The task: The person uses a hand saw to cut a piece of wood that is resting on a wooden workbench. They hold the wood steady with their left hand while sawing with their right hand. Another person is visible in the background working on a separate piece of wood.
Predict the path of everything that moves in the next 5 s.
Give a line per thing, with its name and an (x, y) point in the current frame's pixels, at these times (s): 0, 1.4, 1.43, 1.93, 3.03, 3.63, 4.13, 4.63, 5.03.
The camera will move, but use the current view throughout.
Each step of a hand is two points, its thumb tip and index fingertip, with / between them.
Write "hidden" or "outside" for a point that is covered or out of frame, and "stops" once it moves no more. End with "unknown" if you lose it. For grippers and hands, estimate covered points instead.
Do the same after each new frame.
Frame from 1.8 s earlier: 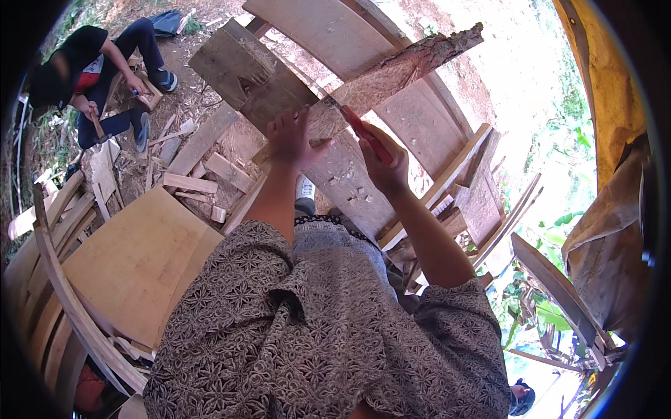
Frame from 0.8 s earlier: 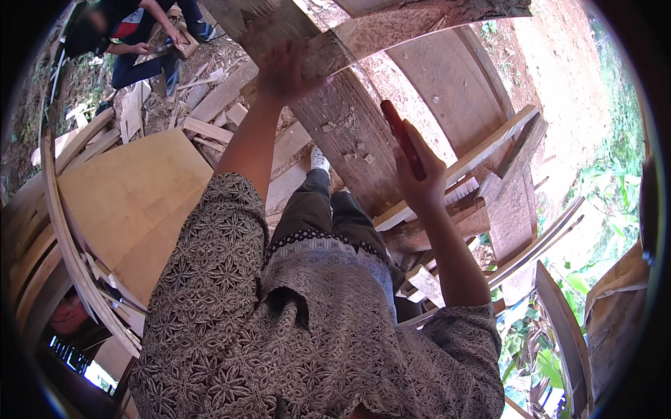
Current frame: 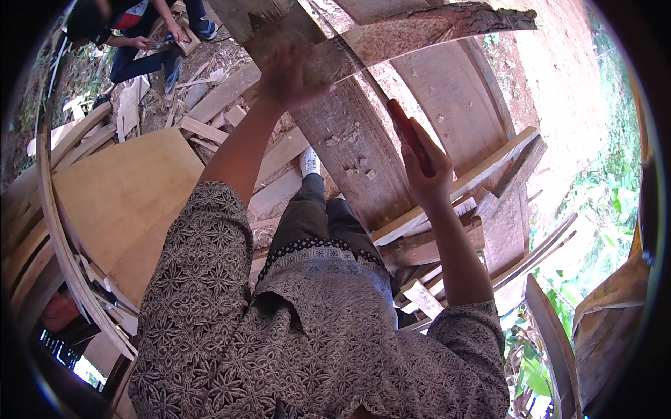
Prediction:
hand saw with red handle: (375, 86) (366, 77) (367, 77) (390, 102) (377, 86) (441, 155) (436, 172) (445, 176) (440, 173)
wooden plank with bark edge: (384, 41) (382, 38) (382, 37) (377, 38) (396, 34) (397, 58) (399, 52) (399, 50) (392, 49)
left hand: (326, 84)/(311, 46) (329, 83)/(310, 47) (329, 83)/(310, 47) (330, 83)/(313, 45) (332, 80)/(306, 45) (340, 93)/(341, 72) (335, 85)/(336, 72) (332, 84)/(329, 73) (333, 79)/(330, 64)
right hand: (404, 147)/(411, 119) (391, 140)/(401, 114) (392, 141)/(402, 115) (422, 174)/(430, 137) (402, 156)/(419, 136) (406, 284)/(429, 264) stops

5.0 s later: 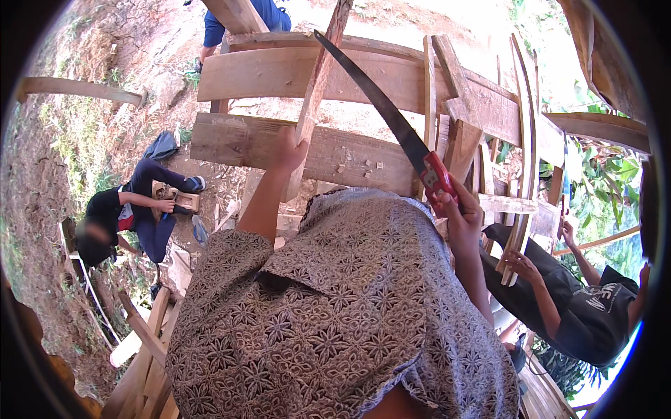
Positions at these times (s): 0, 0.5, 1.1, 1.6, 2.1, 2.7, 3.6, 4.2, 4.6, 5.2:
hand saw with red handle: (396, 124) (392, 130) (400, 130) (411, 131) (402, 138) (369, 133) (362, 132) (353, 122) (330, 103) (326, 108)
wooden plank with bark edge: (315, 92) (302, 93) (304, 90) (302, 80) (302, 87) (286, 93) (295, 100) (299, 92) (295, 91) (291, 99)
left hand: (305, 138)/(295, 133) (305, 142)/(283, 123) (322, 135)/(308, 109) (299, 147)/(283, 119) (292, 144)/(282, 116) (285, 137)/(274, 121) (288, 133)/(267, 131) (305, 135)/(275, 123) (302, 126)/(275, 119) (286, 122)/(269, 124)
right hand: (444, 194)/(447, 174) (438, 196)/(442, 178) (438, 194)/(442, 175) (430, 191)/(434, 172) (422, 194)/(428, 174) (421, 195)/(424, 175) (419, 183)/(420, 164) (417, 148)/(411, 132) (385, 117)/(369, 102) (373, 121)/(363, 107)

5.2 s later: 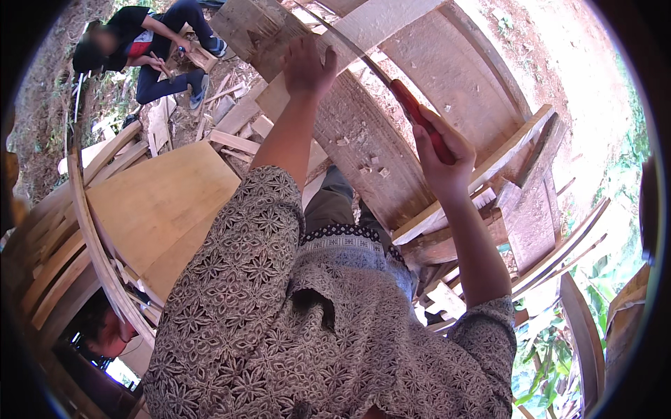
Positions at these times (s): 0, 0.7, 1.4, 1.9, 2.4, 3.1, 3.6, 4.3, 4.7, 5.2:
hand saw with red handle: (379, 71) (367, 63) (358, 53) (369, 71) (339, 44) (379, 72) (316, 27) (328, 41) (352, 54) (375, 69)
wooden plank with bark edge: (359, 31) (355, 32) (356, 34) (362, 29) (372, 22) (370, 23) (369, 25) (359, 36) (386, 46) (395, 42)
left hand: (332, 50)/(314, 39) (329, 50)/(312, 38) (331, 50)/(313, 38) (330, 47)/(315, 42) (335, 51)/(321, 46) (329, 46)/(316, 43) (337, 49)/(327, 47) (350, 47)/(337, 42) (343, 62)/(333, 59) (343, 62)/(332, 60)
right hand: (419, 130)/(422, 107) (400, 117)/(405, 98) (394, 99)/(397, 82) (410, 126)/(406, 100) (370, 94)/(369, 71) (432, 135)/(419, 101) (338, 24)/(330, 13) (376, 54)/(374, 32) (387, 107)/(389, 83) (405, 129)/(410, 100)

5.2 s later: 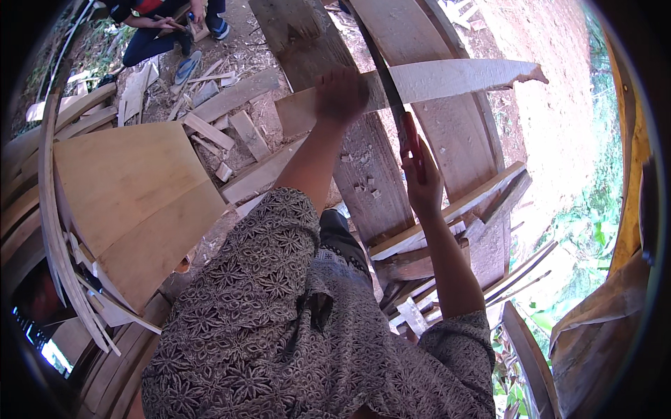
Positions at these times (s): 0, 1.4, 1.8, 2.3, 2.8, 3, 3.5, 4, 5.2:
hand saw with red handle: (396, 103) (420, 130) (423, 138) (429, 153) (407, 110) (403, 132) (398, 123) (399, 87) (412, 105)
wooden plank with bark edge: (413, 83) (413, 89) (412, 89) (410, 86) (400, 72) (400, 73) (393, 64) (392, 66) (401, 65)
left hand: (361, 85)/(351, 80) (368, 95)/(359, 87) (368, 94)/(359, 88) (366, 90)/(354, 84) (359, 84)/(350, 78) (356, 80)/(346, 76) (353, 74)/(341, 61) (362, 95)/(350, 61) (362, 94)/(348, 62)
right hand: (407, 160)/(417, 137) (455, 208)/(460, 172) (461, 220)/(463, 180) (461, 231)/(463, 192) (430, 155)/(434, 132) (412, 188)/(424, 160) (409, 185)/(422, 163) (414, 133)/(424, 113) (442, 164)/(447, 132)

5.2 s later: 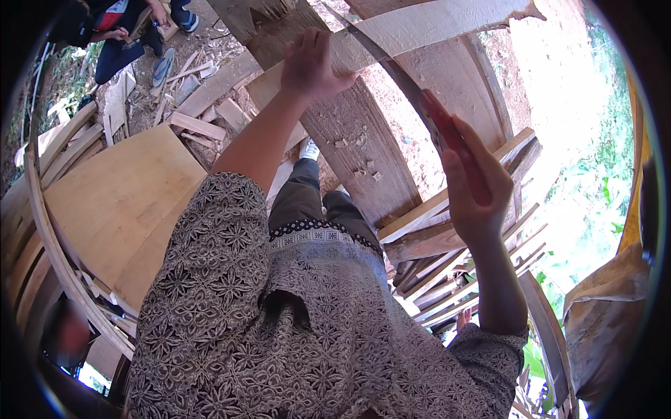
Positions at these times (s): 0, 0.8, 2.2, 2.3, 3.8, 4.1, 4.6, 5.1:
hand saw with red handle: (409, 88) (394, 86) (379, 72) (379, 74) (357, 43) (367, 63) (367, 57) (379, 71)
wooden plank with bark edge: (390, 34) (378, 40) (380, 37) (379, 38) (394, 35) (402, 55) stops
left hand: (350, 70)/(329, 38) (347, 68)/(327, 35) (348, 66)/(336, 42) (348, 64)/(338, 44) (352, 76)/(328, 42) (355, 91)/(341, 56) (355, 87)/(337, 54) (357, 94)/(339, 56)
right hand: (449, 157)/(452, 119) (411, 146)/(423, 121) (393, 134)/(406, 107) (394, 135)/(407, 109) (375, 85)/(388, 60) (382, 122)/(397, 94) (393, 108)/(400, 82) (426, 133)/(430, 96)

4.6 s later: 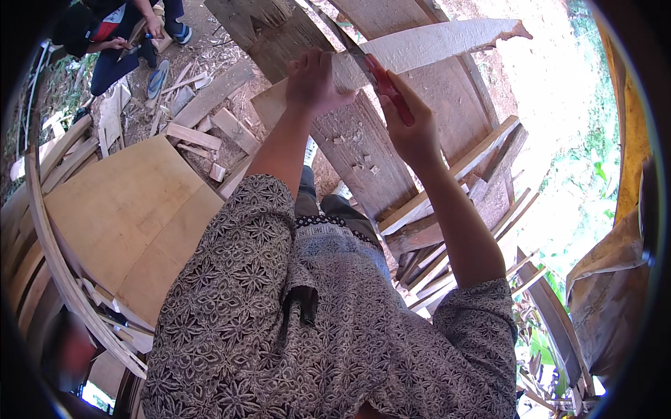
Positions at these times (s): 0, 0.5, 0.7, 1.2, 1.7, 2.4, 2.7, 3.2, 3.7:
hand saw with red handle: (360, 58) (373, 68) (354, 52) (364, 79) (403, 117) (363, 71) (372, 87) (471, 184) (473, 218)
wooden plank with bark edge: (390, 53) (389, 56) (394, 55) (389, 56) (391, 55) (393, 52) (399, 52) (381, 41) (400, 65)
left hand: (348, 87)/(330, 58) (350, 94)/(332, 59) (353, 98)/(336, 64) (345, 93)/(328, 63) (348, 88)/(327, 54) (348, 90)/(329, 60) (351, 90)/(330, 58) (366, 42)/(347, 28) (381, 65)/(348, 61)
right hand: (386, 102)/(390, 78) (418, 116)/(419, 85) (378, 80)/(382, 65) (379, 131)/(389, 110) (434, 182)/(441, 146) (386, 125)/(394, 100) (386, 148)/(395, 127) (438, 279)/(447, 259) (432, 284)/(438, 268)

